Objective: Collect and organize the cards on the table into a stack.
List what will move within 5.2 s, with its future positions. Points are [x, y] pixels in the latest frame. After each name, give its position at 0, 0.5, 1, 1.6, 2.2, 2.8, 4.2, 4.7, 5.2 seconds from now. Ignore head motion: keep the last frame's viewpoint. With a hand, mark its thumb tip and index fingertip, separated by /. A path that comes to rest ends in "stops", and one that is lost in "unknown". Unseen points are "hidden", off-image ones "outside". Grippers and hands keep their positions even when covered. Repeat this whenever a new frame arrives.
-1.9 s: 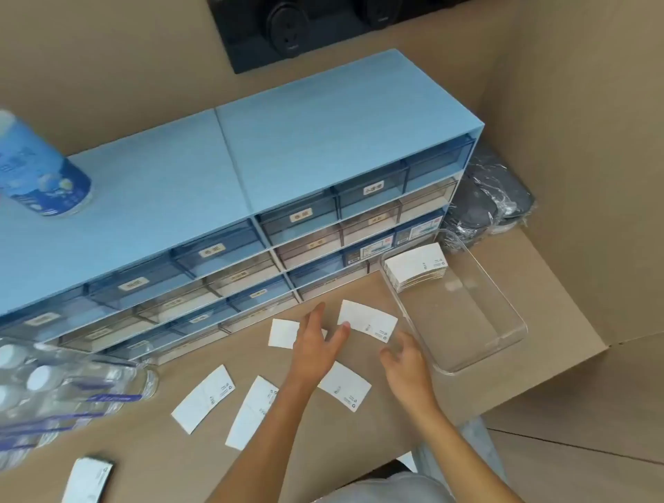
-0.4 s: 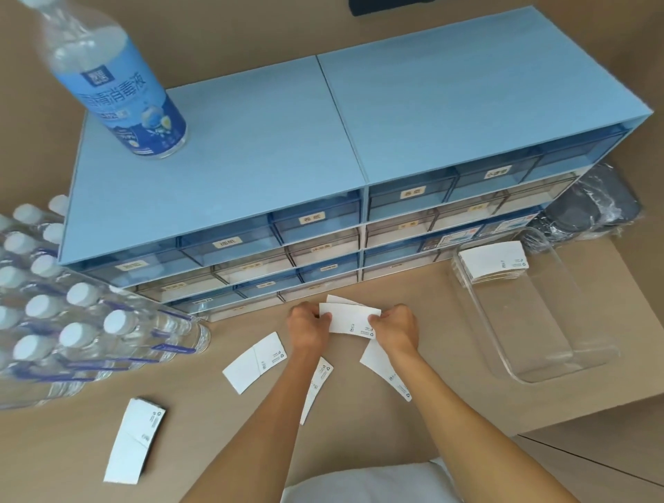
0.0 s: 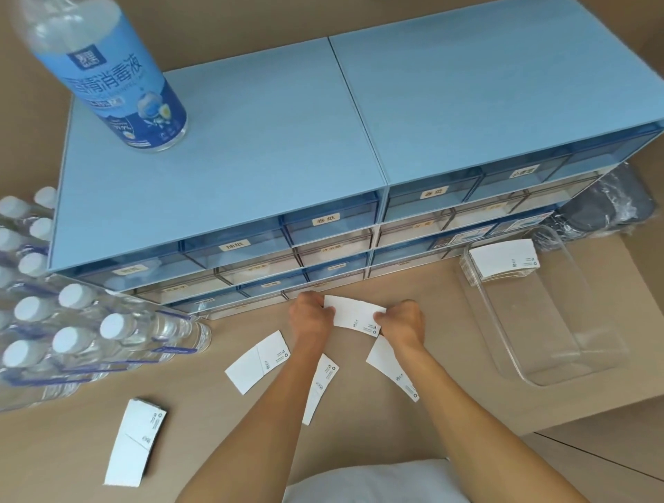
white curved card: [354, 315] [354, 310] [394, 339] [409, 378] [401, 371] [307, 388] [257, 373] [255, 370] [259, 381]
left hand: [328, 306]/[328, 301] [330, 305]/[323, 303] [367, 335]/[362, 329] [387, 352]/[377, 351] [377, 357]/[368, 344] [292, 399]/[283, 412] [239, 383]/[230, 392] [240, 376]/[231, 381] [242, 389]/[233, 393]
right hand: [380, 318]/[386, 326] [378, 312]/[382, 311] [415, 347]/[424, 340] [433, 392]/[437, 398] [418, 387]/[428, 386] [327, 365]/[332, 365] [279, 355]/[284, 359] [279, 354]/[284, 354] [284, 370]/[280, 367]

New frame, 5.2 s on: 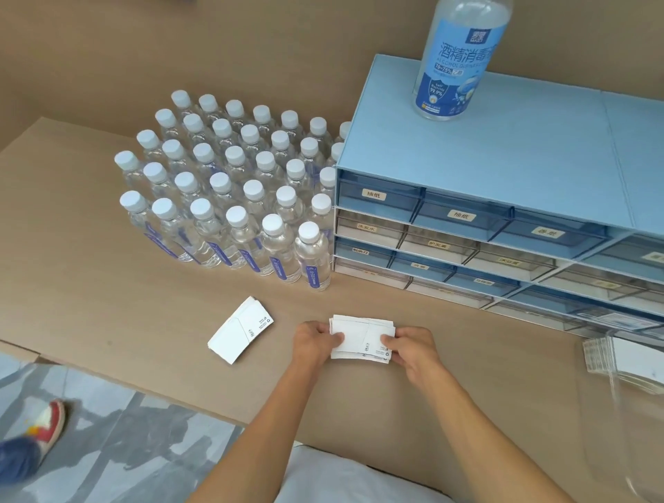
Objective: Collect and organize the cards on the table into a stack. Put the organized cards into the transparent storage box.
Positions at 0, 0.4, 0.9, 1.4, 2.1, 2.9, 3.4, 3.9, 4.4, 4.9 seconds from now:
white curved card: [362, 339] [392, 353] [451, 377] [453, 382] [453, 383] [453, 382] [463, 381] [475, 370] [419, 359] [297, 339]
left hand: [341, 338]/[335, 337] [366, 352]/[361, 347] [424, 379]/[419, 371] [430, 385]/[428, 365] [429, 365]/[443, 371] [429, 365]/[445, 381] [447, 385]/[450, 370] [460, 368]/[441, 365] [406, 360]/[389, 360] [285, 346]/[273, 355]
right hand: [381, 343]/[382, 339] [413, 360]/[417, 360] [470, 394]/[481, 380] [467, 399]/[471, 378] [482, 383]/[474, 372] [484, 383]/[472, 374] [473, 395]/[482, 381] [493, 369]/[505, 368] [433, 360]/[440, 353] [311, 336]/[317, 324]

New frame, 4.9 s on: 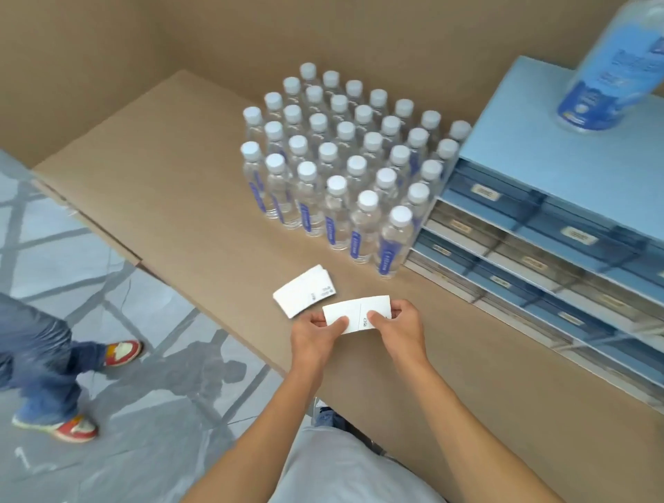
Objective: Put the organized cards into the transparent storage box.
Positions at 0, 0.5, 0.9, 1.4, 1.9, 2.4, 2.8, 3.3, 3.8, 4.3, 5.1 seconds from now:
white curved card: [357, 314] [295, 289] [295, 285] [302, 285] [386, 318] [482, 386] [503, 408] [497, 408] [497, 410] [501, 404] [497, 403]
stack of white cards: [304, 290] [304, 290] [304, 290] [314, 302] [388, 340] hidden hidden hidden hidden hidden hidden
left hand: [346, 317]/[331, 321] [284, 295]/[272, 306] [286, 290]/[274, 304] [293, 290]/[289, 297] [380, 325]/[373, 318] [468, 396]/[461, 370] [483, 416]/[485, 383] [486, 419]/[478, 370] [475, 377]/[482, 380] [480, 370]/[488, 387] [488, 417]/[496, 388]
right hand: [370, 316]/[380, 307] [307, 286]/[313, 277] [306, 281]/[314, 270] [315, 284]/[318, 283] [398, 323]/[404, 321] [493, 409]/[513, 393] [507, 431]/[531, 410] [526, 414]/[525, 402] [532, 418]/[517, 405] [539, 411]/[520, 404] [537, 410]/[520, 404]

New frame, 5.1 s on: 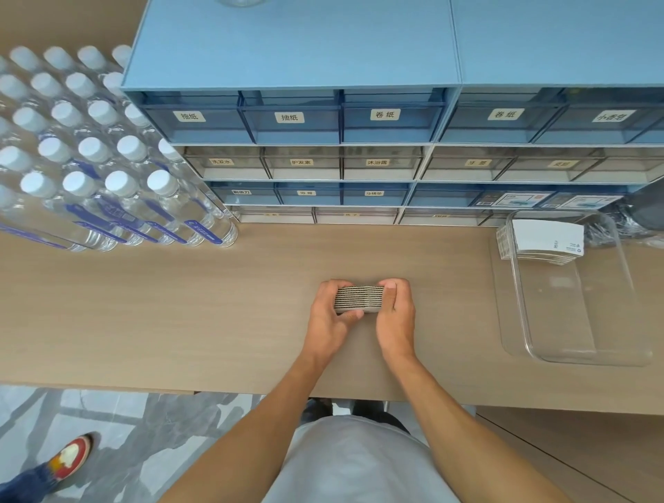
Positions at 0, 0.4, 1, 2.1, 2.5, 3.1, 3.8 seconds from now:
white curved card: [361, 299] [358, 285] [367, 257] [585, 271] [553, 273] stops
left hand: [360, 314]/[353, 287] [360, 290]/[330, 263] [357, 266]/[352, 261] [597, 272]/[574, 278] [551, 277]/[561, 291] [547, 274]/[535, 288] [542, 273]/[547, 289]
right hand: [391, 284]/[379, 288] [373, 268]/[383, 255] [380, 259]/[382, 253] [595, 276]/[573, 280] [558, 276]/[535, 292] [563, 275]/[542, 291] [562, 279]/[552, 292]

